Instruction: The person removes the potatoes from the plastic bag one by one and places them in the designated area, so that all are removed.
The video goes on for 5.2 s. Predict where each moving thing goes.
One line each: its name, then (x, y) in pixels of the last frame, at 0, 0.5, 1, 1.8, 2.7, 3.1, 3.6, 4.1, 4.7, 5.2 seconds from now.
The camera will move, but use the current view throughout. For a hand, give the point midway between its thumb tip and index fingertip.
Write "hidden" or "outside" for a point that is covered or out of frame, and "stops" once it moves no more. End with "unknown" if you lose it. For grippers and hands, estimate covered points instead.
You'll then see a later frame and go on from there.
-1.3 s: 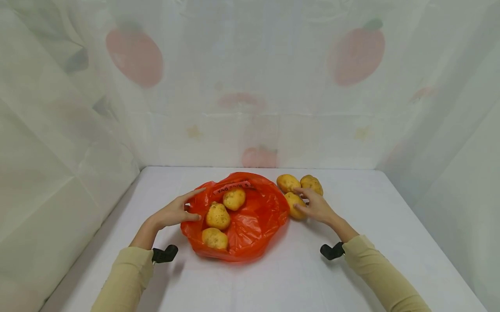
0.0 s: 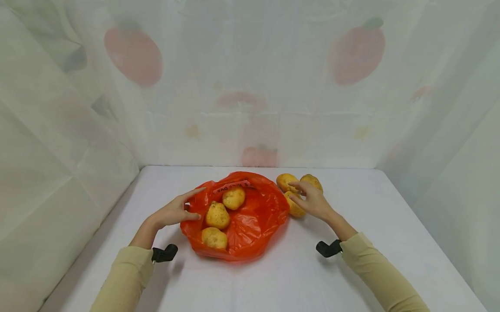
large lumpy yellow potato: (214, 238) (214, 238) (214, 238) (214, 238) (214, 238) (214, 238) (214, 238) (216, 238) (223, 235) (232, 225)
right hand: (285, 192) (271, 193) (256, 204) (230, 223) (211, 236) (206, 238) (206, 238) (207, 239) (217, 232) (228, 222)

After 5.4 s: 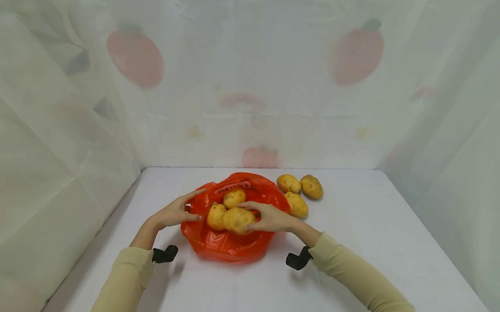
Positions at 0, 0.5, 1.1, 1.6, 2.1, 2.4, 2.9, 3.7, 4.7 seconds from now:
large lumpy yellow potato: (239, 221) (250, 212) (269, 201) (285, 194) (304, 190) (311, 191) (317, 197) (321, 206) (321, 207)
right hand: (234, 219) (247, 210) (267, 199) (284, 193) (303, 189) (310, 190) (317, 197) (320, 203) (320, 205)

